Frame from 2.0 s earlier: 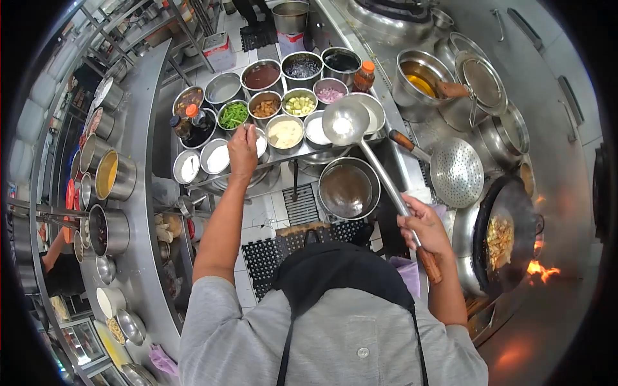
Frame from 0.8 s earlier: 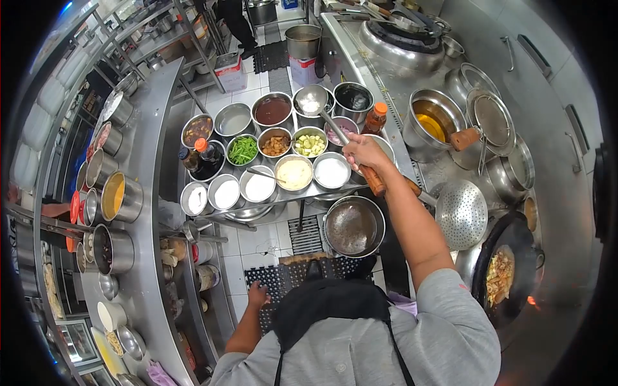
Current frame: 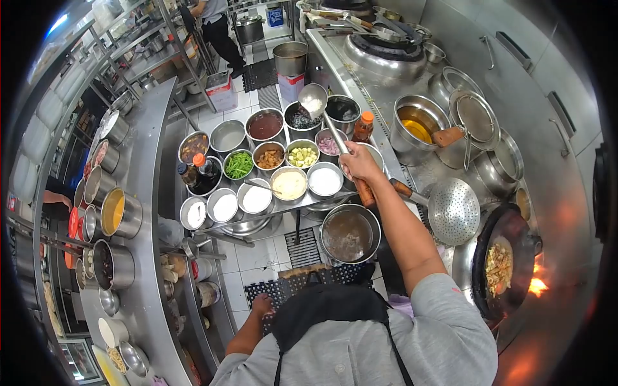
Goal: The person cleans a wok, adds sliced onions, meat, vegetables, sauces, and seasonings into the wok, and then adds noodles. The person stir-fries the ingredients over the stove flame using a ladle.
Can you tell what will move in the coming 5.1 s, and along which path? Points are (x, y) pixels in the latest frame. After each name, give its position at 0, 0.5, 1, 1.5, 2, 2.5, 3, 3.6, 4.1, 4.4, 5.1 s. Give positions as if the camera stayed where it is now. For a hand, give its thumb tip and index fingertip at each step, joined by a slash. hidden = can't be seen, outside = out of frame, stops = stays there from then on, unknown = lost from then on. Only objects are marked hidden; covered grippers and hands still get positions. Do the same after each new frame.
steel ladle with wooden handle: (335, 133) (392, 149) (516, 299) (500, 305) (510, 311) (514, 312) (515, 298) (507, 313) (507, 308) (499, 319) (513, 306)
left hand: (271, 300)/(270, 296) (272, 296)/(271, 294) (293, 278)/(294, 274) (323, 291)/(324, 287) (309, 299)/(310, 297) (326, 298)/(327, 293) (319, 305)/(318, 300) (320, 306)/(320, 300) (341, 307)/(340, 304) (317, 307)/(316, 303) (313, 316)/(309, 315)
right hand: (341, 158)/(339, 146) (388, 169)/(382, 154) (502, 321)/(510, 307) (489, 321)/(491, 315) (507, 321)/(505, 319) (501, 328)/(506, 319) (502, 315)/(514, 303) (497, 347)/(510, 328) (491, 339)/(503, 321) (483, 344)/(495, 326) (501, 323)/(508, 312)

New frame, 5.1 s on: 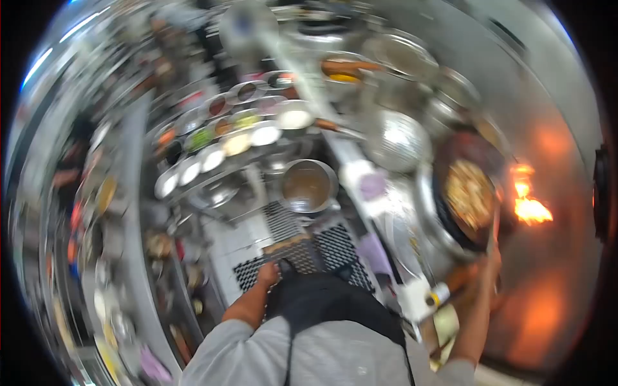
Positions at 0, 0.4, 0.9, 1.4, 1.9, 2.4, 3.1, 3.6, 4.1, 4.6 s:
steel ladle with wooden handle: (495, 227) hidden hidden hidden (451, 271) (477, 231) (489, 242) (493, 238) (498, 228) (484, 231)
steel noodle bowl: hidden (110, 335) (110, 335) (113, 335) (90, 325) (177, 207) (473, 153) (481, 147) (443, 137) (309, 143)
portion of yellow noodles: hidden (109, 335) (109, 335) (113, 334) (91, 326) (181, 207) (459, 153) (465, 184) stops
left hand: (277, 268)/(275, 269) (216, 269)/(215, 266) (128, 342)/(131, 339) (125, 342)/(121, 339) (98, 331)/(96, 333) (170, 232)/(173, 219) (453, 143)/(467, 124) (467, 139)/(476, 121) (423, 143)/(424, 132) (288, 156)/(282, 147)
right hand: (487, 250)/(492, 236) (456, 224)/(461, 207) (307, 222)/(304, 209) (292, 235)/(288, 228) (327, 240)/(324, 231) (462, 233)/(470, 220) (468, 261)/(474, 250) (473, 262)/(485, 251) (479, 257)/(491, 242) (476, 250)/(485, 234)

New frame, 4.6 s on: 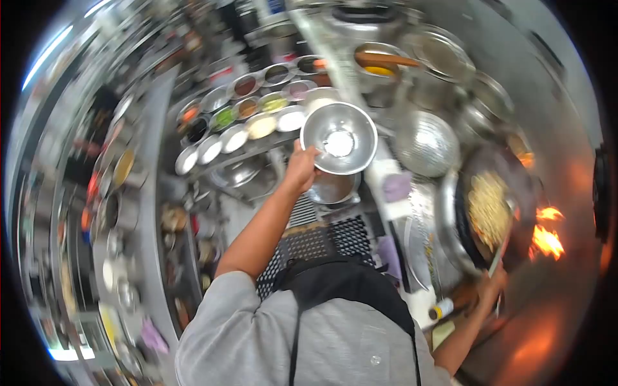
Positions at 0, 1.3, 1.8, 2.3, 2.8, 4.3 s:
steel ladle with wooden handle: (499, 256) hidden hidden hidden hidden (491, 268)
black wok: (495, 207) (495, 207) (495, 207) (495, 207) (495, 207) (475, 220)
steel noodle bowl: (339, 139) (127, 320) (120, 322) (120, 322) (120, 322) hidden
portion of yellow noodles: (489, 207) (489, 207) (489, 207) (489, 207) (489, 207) (506, 204)
empty steel mixing bowl: (128, 296) (130, 321) (122, 324) (122, 324) (122, 324) hidden
white plastic tub: (114, 272) (114, 272) (112, 276) (111, 284) (107, 282) hidden
left hand: (316, 149)/(311, 139) (131, 328)/(132, 328) (115, 282)/(108, 283) (117, 286)/(118, 286) (199, 202)/(203, 206) (441, 263)/(432, 253)
right hand: (487, 272)/(499, 257) (318, 191)/(315, 177) (320, 201)/(317, 188) (338, 202)/(336, 193) (467, 225)/(477, 214) (466, 300)/(486, 284)

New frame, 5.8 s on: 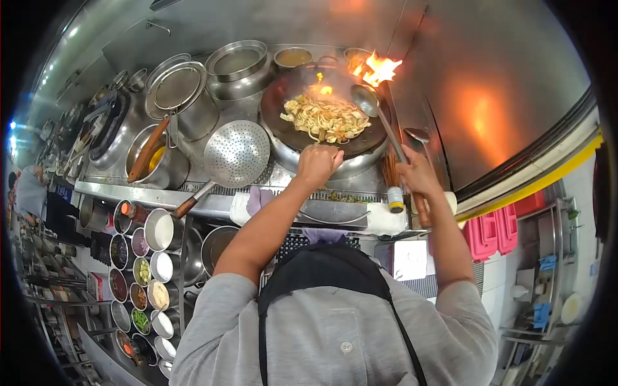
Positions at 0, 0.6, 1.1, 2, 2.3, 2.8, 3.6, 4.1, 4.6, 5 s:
steel ladle with wooden handle: (390, 135) (357, 108) (380, 113) (362, 133) (362, 136) (367, 139) (372, 138) (368, 147) (389, 141) (373, 133)
black wok: (326, 111) (325, 107) (326, 107) (326, 106) (326, 106) (327, 109) (322, 128) (323, 121) (324, 117) (329, 108)
portion of yellow noodles: (325, 118) (321, 112) (325, 113) (323, 114) (324, 111) (324, 115) (329, 103) (329, 105) (323, 116) (324, 112)
right hand: (397, 166)/(395, 150) (361, 125)/(357, 110) (402, 142)/(395, 118) (376, 156)/(373, 136) (380, 159)/(374, 136) (379, 160)/(371, 140) (388, 166)/(383, 139) (389, 174)/(381, 147) (405, 177)/(401, 154) (378, 152)/(378, 138)

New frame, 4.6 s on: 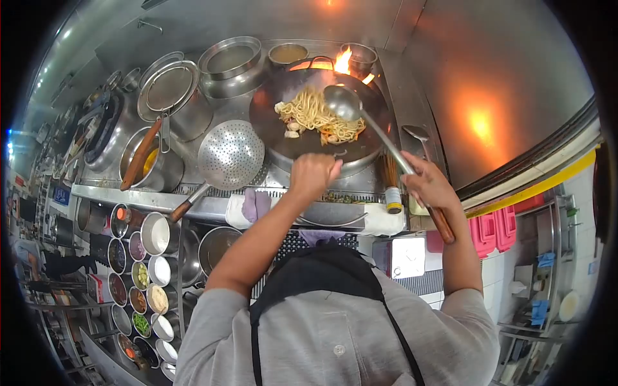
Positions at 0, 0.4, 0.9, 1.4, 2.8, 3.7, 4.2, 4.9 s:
steel ladle with wooden handle: (387, 143) (370, 133) (342, 109) (407, 117) (332, 151) (383, 137) (266, 172) (128, 245)
left hand: (340, 168)/(328, 173) (339, 153)/(330, 158) (340, 151)/(330, 155) (340, 151)/(330, 157) (288, 262)/(288, 260) (270, 301)/(272, 302) (273, 332)/(276, 333) (249, 356)/(252, 355)
right hand: (404, 181)/(399, 157) (376, 153)/(375, 138) (353, 124)/(344, 105) (436, 145)/(421, 119) (347, 181)/(342, 159) (392, 165)/(390, 144) (296, 214)/(284, 181) (138, 257)/(131, 238)

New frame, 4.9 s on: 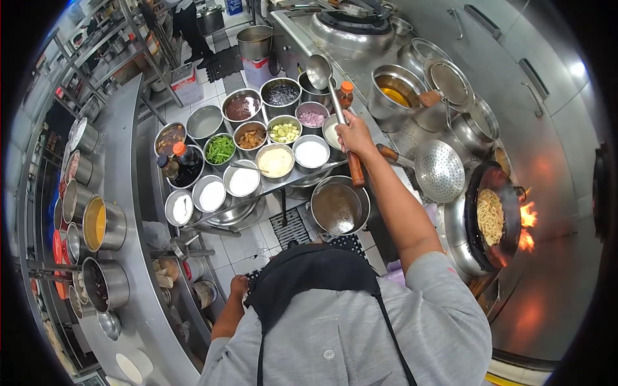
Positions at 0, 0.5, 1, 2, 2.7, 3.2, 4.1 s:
steel ladle with wooden handle: (339, 111) (331, 106) (342, 99) (517, 200) (507, 256) (501, 247) (497, 259)
dark sauce bottle with orange cap: (184, 158) (184, 158) (184, 158) (184, 158) (184, 158) (184, 158) (185, 139)
left hand: (247, 277)/(248, 278) (242, 269)/(245, 269) (244, 269)/(246, 269) (282, 253)/(282, 254) (319, 270)/(314, 273) (236, 192)/(227, 182) (201, 140)/(172, 131)
right hand: (337, 128)/(344, 111) (330, 121)/(335, 109) (339, 109)/(338, 106) (518, 218)/(515, 202) (499, 268)/(507, 257) (494, 263)/(504, 255) (492, 279)/(502, 272)

